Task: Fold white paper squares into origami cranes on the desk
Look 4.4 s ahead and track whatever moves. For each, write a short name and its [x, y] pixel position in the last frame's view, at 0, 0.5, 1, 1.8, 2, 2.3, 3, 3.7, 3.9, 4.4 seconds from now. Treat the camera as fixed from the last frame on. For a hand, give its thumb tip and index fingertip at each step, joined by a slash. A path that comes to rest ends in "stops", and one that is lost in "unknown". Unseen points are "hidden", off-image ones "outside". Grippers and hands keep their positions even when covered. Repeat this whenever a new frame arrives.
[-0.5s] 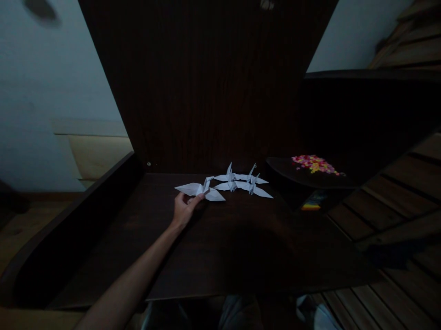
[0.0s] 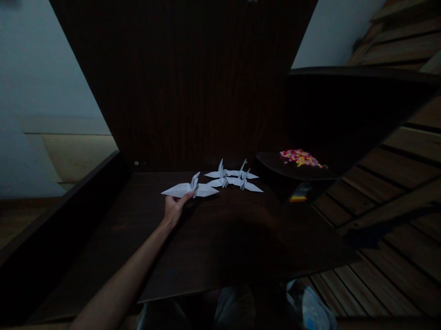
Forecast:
white paper origami crane: [192, 190] [193, 190] [200, 194] [199, 197] [200, 196] [199, 195] [197, 190] [195, 193] [195, 193] [198, 188]
left hand: [192, 192]/[189, 190] [195, 194]/[191, 192] [201, 205]/[200, 197] [195, 192]/[192, 192] [194, 190]/[192, 191] [191, 188]/[191, 188] [193, 192]/[190, 187] [186, 185]/[184, 185] [187, 186]/[180, 185] [196, 192]/[194, 187]

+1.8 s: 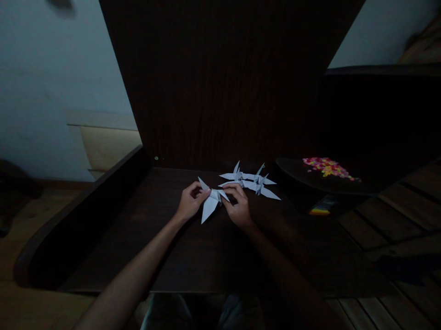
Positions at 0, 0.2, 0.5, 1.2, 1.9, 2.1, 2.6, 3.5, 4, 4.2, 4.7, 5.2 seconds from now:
white paper origami crane: [214, 197] [215, 196] [215, 195] [213, 190] [210, 192] [211, 192] [214, 188] [210, 194] [210, 198] [215, 197] [215, 190] [216, 188]
left hand: [211, 191]/[208, 191] [211, 189]/[208, 190] [208, 187]/[207, 187] [209, 191]/[206, 186] [202, 183]/[200, 183] [203, 184]/[196, 182] [212, 191]/[210, 186] [207, 189]/[209, 190] [210, 193]/[214, 193] [213, 195]/[215, 195] [216, 199]/[214, 189] [215, 199]/[210, 180]
right hand: [223, 196]/[221, 195] [223, 194]/[224, 194] [223, 195]/[226, 196] [223, 194]/[217, 195] [219, 198]/[221, 191] [220, 197]/[222, 190] [221, 197]/[224, 187] [222, 197]/[225, 186] [228, 191]/[238, 182] [228, 191]/[238, 188] [220, 197]/[224, 186] [224, 195]/[223, 192]

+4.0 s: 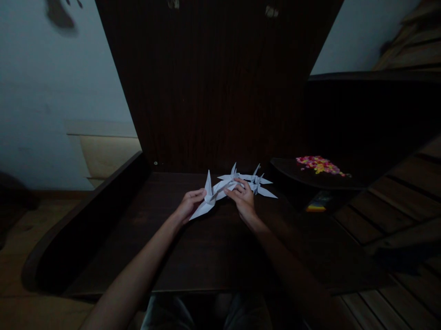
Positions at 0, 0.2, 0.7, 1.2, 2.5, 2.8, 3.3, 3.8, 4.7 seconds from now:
white paper origami crane: [209, 199] [214, 197] [214, 190] [214, 188] [216, 193] [217, 195] [214, 197] [213, 194] [216, 193]
left hand: [209, 193]/[213, 194] [211, 195]/[214, 195] [215, 199]/[213, 190] [214, 199]/[209, 182] [210, 196]/[209, 187] [211, 198]/[209, 184] [210, 200]/[203, 179] [207, 193]/[200, 179] [211, 194]/[210, 190]
right hand: [226, 191]/[235, 182] [226, 191]/[235, 188] [219, 197]/[222, 186] [222, 195]/[222, 192] [220, 198]/[222, 195] [222, 194]/[222, 192] [221, 194]/[224, 191] [220, 194]/[224, 190] [221, 197]/[219, 193]

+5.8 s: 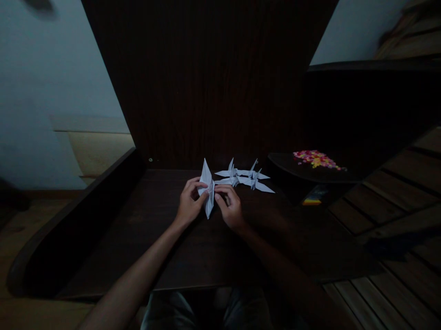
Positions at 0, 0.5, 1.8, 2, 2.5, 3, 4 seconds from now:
left hand: [208, 192]/[207, 188] [212, 194]/[209, 187] [212, 193]/[207, 186] [207, 190]/[205, 183] [211, 196]/[207, 187] [208, 193]/[203, 184] [201, 191]/[195, 182]
right hand: [217, 196]/[214, 192] [216, 196]/[216, 192] [221, 195]/[220, 191] [222, 194]/[223, 188] [221, 195]/[220, 191] [222, 193]/[223, 188] [224, 192]/[217, 181]

